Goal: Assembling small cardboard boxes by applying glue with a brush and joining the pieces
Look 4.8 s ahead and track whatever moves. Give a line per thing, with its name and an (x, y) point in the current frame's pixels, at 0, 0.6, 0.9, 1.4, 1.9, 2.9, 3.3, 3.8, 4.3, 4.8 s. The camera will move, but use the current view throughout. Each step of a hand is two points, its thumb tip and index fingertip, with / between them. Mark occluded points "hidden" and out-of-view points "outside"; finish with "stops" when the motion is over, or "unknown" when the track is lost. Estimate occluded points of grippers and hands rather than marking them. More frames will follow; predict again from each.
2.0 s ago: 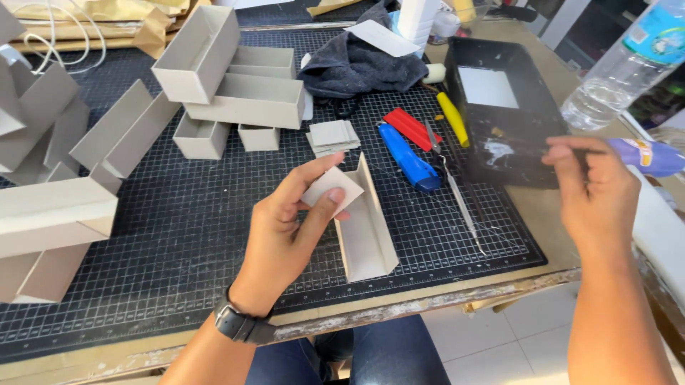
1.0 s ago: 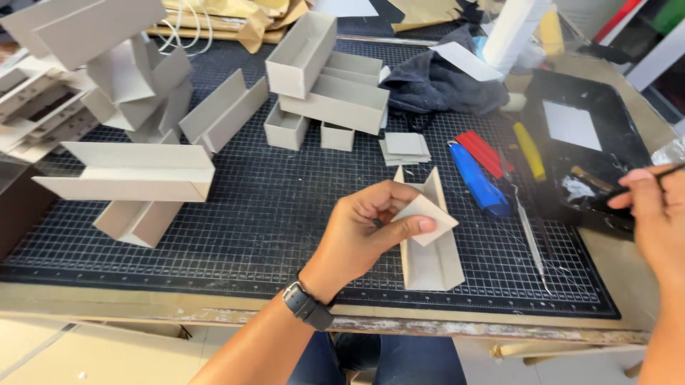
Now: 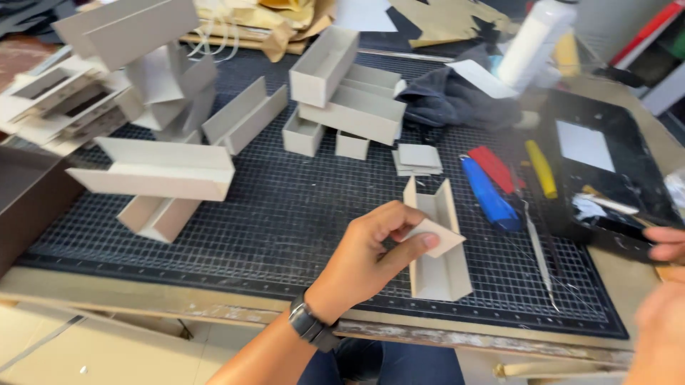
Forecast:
small square cardboard piece: (437, 237) (442, 258) (443, 261) (445, 262) (458, 264) (454, 254) (455, 262) (461, 262) (425, 233) (437, 250)
thin black-handled glue brush: (649, 221) (590, 304) (593, 309) (591, 308) (599, 317) (671, 277) (606, 320) (621, 326) (581, 361) (589, 352)
left hand: (430, 238)/(426, 235) (448, 263)/(452, 260) (447, 265)/(449, 263) (444, 266)/(447, 263) (451, 269)/(453, 268) (448, 261)/(453, 260) (453, 264)/(455, 262) (452, 264)/(454, 264) (421, 237)/(411, 228) (430, 249)/(420, 252)
right hand: outside/(681, 242) (622, 310)/(590, 299) (625, 316)/(592, 303) (621, 313)/(592, 302) (635, 323)/(604, 311) outside (632, 323)/(601, 312) (636, 330)/(615, 318) (631, 380)/(600, 362) (617, 373)/(590, 355)

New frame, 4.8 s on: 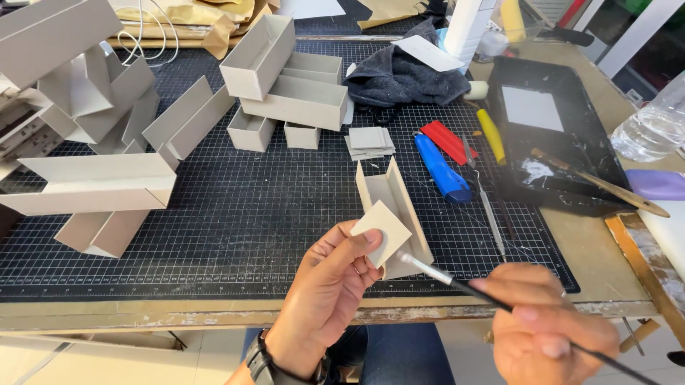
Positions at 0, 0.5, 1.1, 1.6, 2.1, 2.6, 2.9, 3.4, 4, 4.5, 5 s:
thin black-handled glue brush: (519, 314) (530, 304) (611, 160) (627, 158) (520, 313) (505, 317) (524, 313) (538, 302) (610, 214) (626, 158) (602, 224)
right hand: (542, 331)/(520, 317) (552, 320)/(528, 309) (612, 157)/(590, 162) (622, 152)/(607, 157) (557, 321)/(530, 306) (528, 329)/(498, 311) (547, 327)/(524, 309) (568, 326)/(533, 310) (648, 221)/(635, 218) (620, 151)/(599, 158) (628, 239)/(624, 235)

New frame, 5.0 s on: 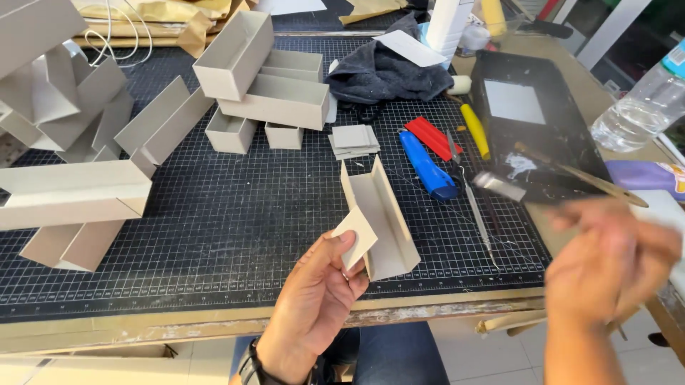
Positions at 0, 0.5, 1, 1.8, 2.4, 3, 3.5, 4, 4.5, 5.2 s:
small square cardboard piece: (354, 236) (356, 243) (360, 248) (368, 279) (371, 286) (373, 287) (353, 264) (415, 237) (421, 237) (414, 250)
thin black-handled glue brush: (583, 219) (488, 318) (503, 308) (507, 294) (498, 277) (504, 259) (613, 178) (585, 180) stops
left hand: (350, 238)/(343, 244) (353, 245)/(336, 274) (357, 252)/(351, 255) (367, 273)/(376, 269) (371, 281)/(382, 276) (373, 283)/(389, 274) (352, 260)/(359, 260) (421, 243)/(396, 249) (427, 238)/(405, 242) (366, 242)/(389, 240)
right hand: (609, 233)/(605, 229) (511, 341)/(485, 320) (532, 323)/(506, 305) (543, 289)/(514, 288) (536, 273)/(508, 273) (538, 260)/(511, 261) (619, 172)/(604, 176) (601, 229)/(601, 211) (435, 233)/(435, 232) (435, 242)/(430, 241)

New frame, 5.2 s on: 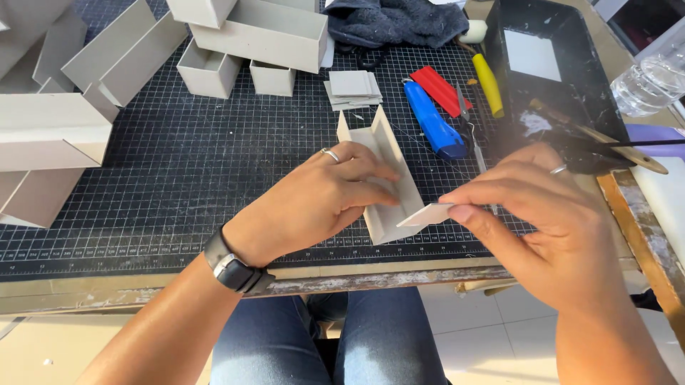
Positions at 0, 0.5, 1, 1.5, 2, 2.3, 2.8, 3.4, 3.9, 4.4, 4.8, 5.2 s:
small square cardboard piece: (427, 215) (395, 201) (392, 208) (390, 215) (386, 220) stops
U-shaped cardboard box body: (382, 176) (373, 168) stops
left hand: (367, 205)/(394, 203) (352, 193)/(370, 201) stops
right hand: (452, 207)/(447, 206) (423, 196)/(412, 195) (419, 202)/(410, 202) (416, 209)/(404, 205) (407, 211)/(398, 213) (413, 215)/(394, 213) stops

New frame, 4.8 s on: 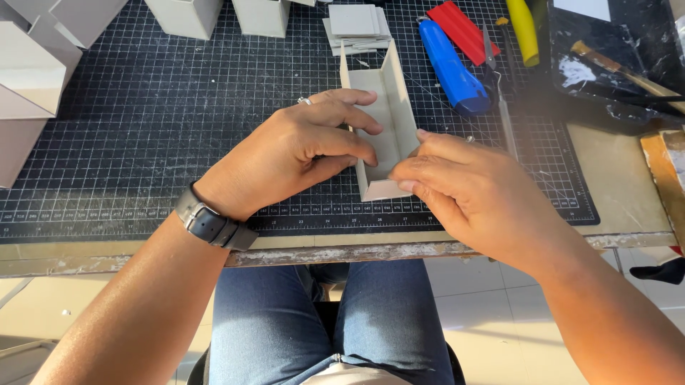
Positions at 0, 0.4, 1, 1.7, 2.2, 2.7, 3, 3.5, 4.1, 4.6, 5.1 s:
left hand: (356, 158)/(372, 165) (356, 158)/(372, 164) (355, 158)/(372, 164) (356, 158)/(373, 163) (357, 157)/(373, 163) (338, 153)/(384, 138) (340, 166)/(383, 135) (341, 168)/(382, 132) (342, 169)/(378, 143) (359, 187)/(373, 169) (361, 186)/(373, 171)
right hand: (417, 181)/(396, 181) (418, 178)/(396, 180) (417, 181)/(397, 180) (418, 179)/(397, 181) (417, 179)/(399, 184) (396, 197)/(402, 180) (393, 199)/(416, 190) (396, 202)/(420, 190) (396, 204)/(397, 174) (385, 193)/(382, 182) (385, 193)/(378, 184)

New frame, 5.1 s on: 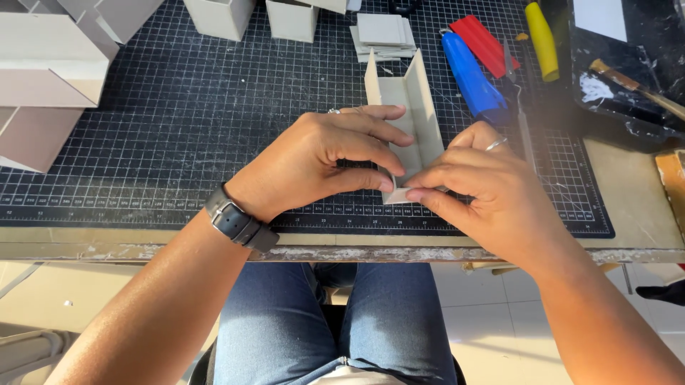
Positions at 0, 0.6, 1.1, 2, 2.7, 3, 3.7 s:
small square cardboard piece: (407, 196) (417, 192) (427, 191) (433, 193) stops
U-shaped cardboard box body: (404, 126) (408, 122) (411, 123) (417, 125) stops
left hand: (387, 190)/(400, 176) (411, 198)/(414, 187) (409, 196)/(423, 190) (413, 191)/(438, 185) stops
right hand: (409, 198)/(403, 188) (410, 201)/(408, 191) (453, 198)/(448, 173) (451, 190)/(447, 176) stops

